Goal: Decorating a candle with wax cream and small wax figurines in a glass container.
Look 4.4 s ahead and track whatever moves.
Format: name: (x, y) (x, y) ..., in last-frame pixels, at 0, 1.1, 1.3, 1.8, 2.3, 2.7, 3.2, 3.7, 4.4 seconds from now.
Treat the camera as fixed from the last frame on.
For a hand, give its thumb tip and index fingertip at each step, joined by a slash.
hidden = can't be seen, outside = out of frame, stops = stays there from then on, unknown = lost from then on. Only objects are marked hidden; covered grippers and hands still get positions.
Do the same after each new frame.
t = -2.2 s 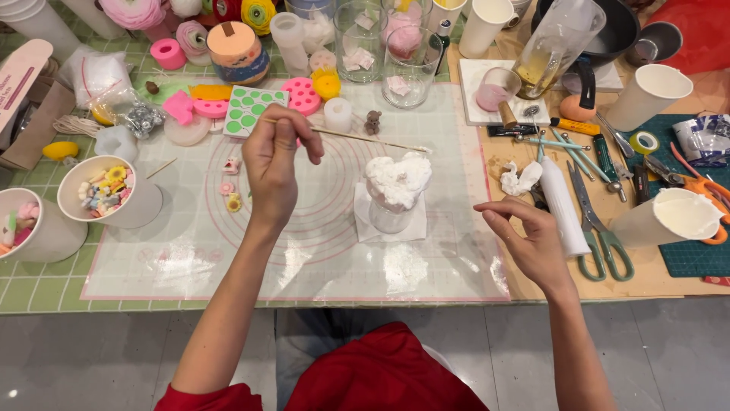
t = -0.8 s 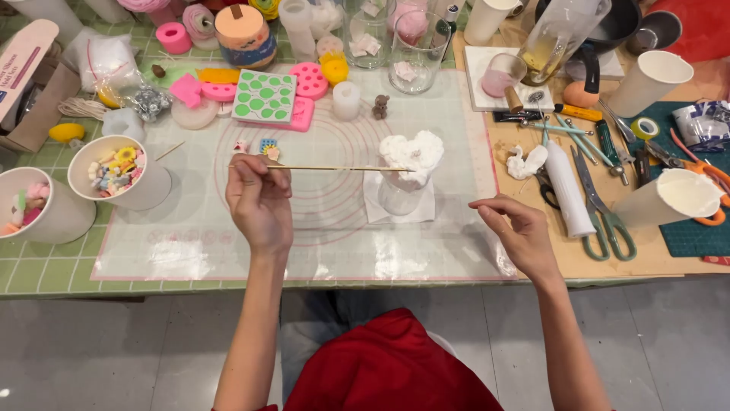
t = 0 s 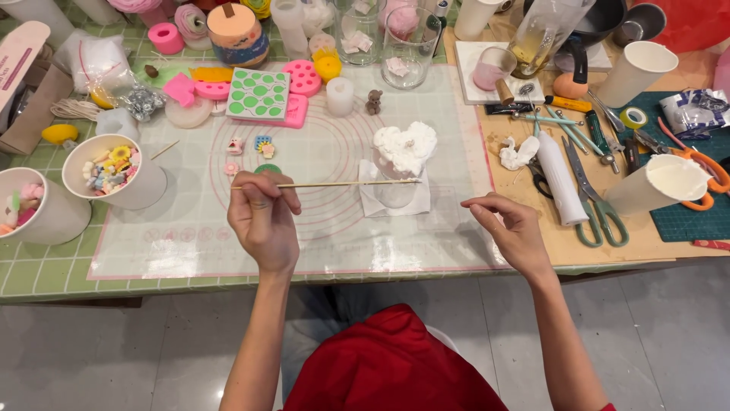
thin wooden skewer: (328, 184) (521, 205) (522, 205) (514, 191) stops
small pink and white wax figurine: (235, 145) (235, 145) (235, 145) (235, 145) (235, 145) (255, 129) (283, 107) (396, 116) (398, 121)
left hand: (251, 186)/(273, 193) (313, 238)/(319, 227) (292, 232)/(296, 223) (281, 220)/(285, 212) (197, 151)/(195, 141) (235, 142)/(226, 129) (288, 118)/(285, 103) (398, 125)/(393, 109) (399, 129)/(395, 115)
right hand: (473, 211)/(464, 206) (512, 213)/(524, 219) (517, 221)/(528, 222) (516, 211)/(531, 219) (478, 193)/(490, 192) (454, 185)/(461, 186) (455, 144)/(456, 144) (412, 123)/(406, 112) (409, 130)/(408, 121)

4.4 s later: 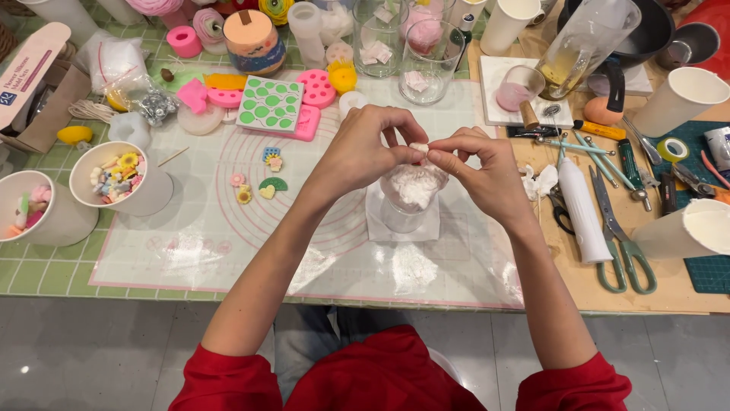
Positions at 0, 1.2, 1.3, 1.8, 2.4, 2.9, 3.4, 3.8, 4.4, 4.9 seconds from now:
left hand: (419, 159)/(417, 143) (422, 164)/(420, 144) (421, 163)/(419, 143) (419, 165)/(414, 151) (420, 165)/(414, 151) (414, 160)/(413, 144) (420, 165)/(418, 150) (411, 156)/(410, 141) (400, 151)/(398, 130) (218, 168)/(216, 161)
right hand: (431, 160)/(431, 149) (429, 159)/(426, 147) (432, 158)/(428, 148) (429, 161)/(424, 147) (429, 162)/(424, 146) (435, 160)/(428, 146) (433, 161)/(427, 145) (438, 159)/(432, 145) (452, 155)/(446, 136) (494, 223)/(492, 219)

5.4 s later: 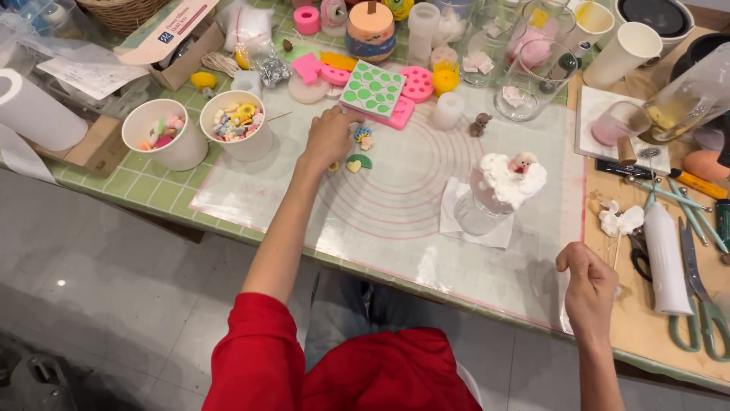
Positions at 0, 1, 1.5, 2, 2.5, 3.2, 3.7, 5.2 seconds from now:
yellow wax sunflower: (364, 137) (370, 141) (496, 185) (501, 184) (504, 185) (507, 190) (514, 189) (539, 198)
left hand: (348, 136)/(361, 122) (365, 144)/(363, 138) (484, 187)/(481, 181) (491, 187)/(487, 180) (492, 187)/(488, 179) (498, 193)/(491, 186) (504, 190)/(498, 183) (537, 193)/(533, 187)
right hand: (575, 245)/(566, 270) (567, 253)/(557, 266) (565, 255)/(557, 269) (569, 257)/(560, 272) (572, 259)/(563, 272) (572, 260)/(563, 272) (577, 260)/(568, 271) (547, 202)/(549, 198)

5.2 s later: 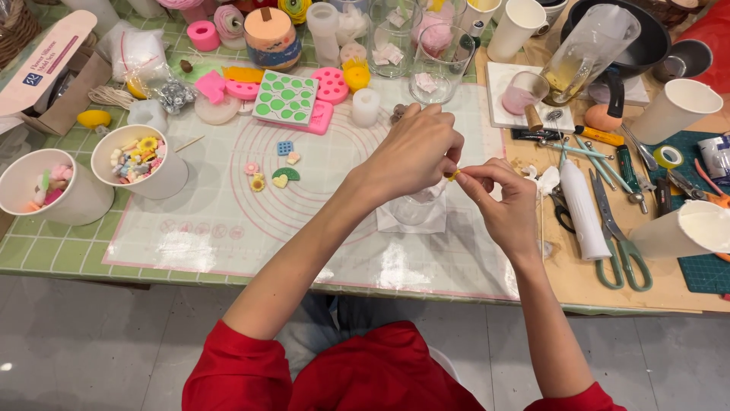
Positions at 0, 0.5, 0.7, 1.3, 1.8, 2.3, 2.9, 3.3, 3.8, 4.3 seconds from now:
left hand: (448, 172)/(443, 166) (449, 172)/(444, 169) (447, 172)/(444, 167) (428, 190)/(440, 178) (433, 190)/(445, 178) (427, 190)/(443, 178) (423, 187)/(438, 177) (422, 189)/(435, 180) (372, 164)/(386, 144) (420, 270)/(425, 251)
right hand: (458, 179)/(460, 174) (456, 180)/(458, 175) (457, 180)/(458, 175) (455, 177)/(455, 169) (455, 178)/(456, 170) (457, 182)/(457, 168) (454, 183)/(456, 169) (451, 185)/(454, 168) (464, 178)/(469, 155) (526, 195)/(541, 187)

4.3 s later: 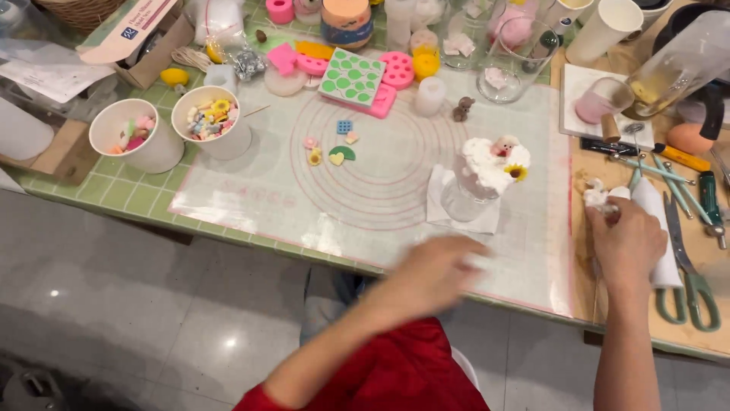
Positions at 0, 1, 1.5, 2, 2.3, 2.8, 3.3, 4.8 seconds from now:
green wax leaf: (343, 152) (343, 152) (343, 152) (343, 152) (340, 151) (354, 145) (476, 134) (482, 139)
crumpled white tissue: (605, 198) (590, 197) (590, 197) (590, 197) (590, 197) (590, 197) (590, 197) hidden
left hand: (472, 268)/(479, 250) (529, 267)/(539, 244) (286, 153)/(284, 141) (310, 156)/(304, 144) (340, 161)/(330, 144) (350, 149)/(347, 144) (468, 132)/(468, 124) (478, 138)/(477, 130)
right hand: (591, 210)/(610, 203) (590, 218)/(613, 198) (578, 207)/(589, 193) (567, 210)/(578, 191) (566, 209)/(576, 191) (571, 211)/(580, 193) (561, 196)/(568, 176) (560, 202)/(567, 181)

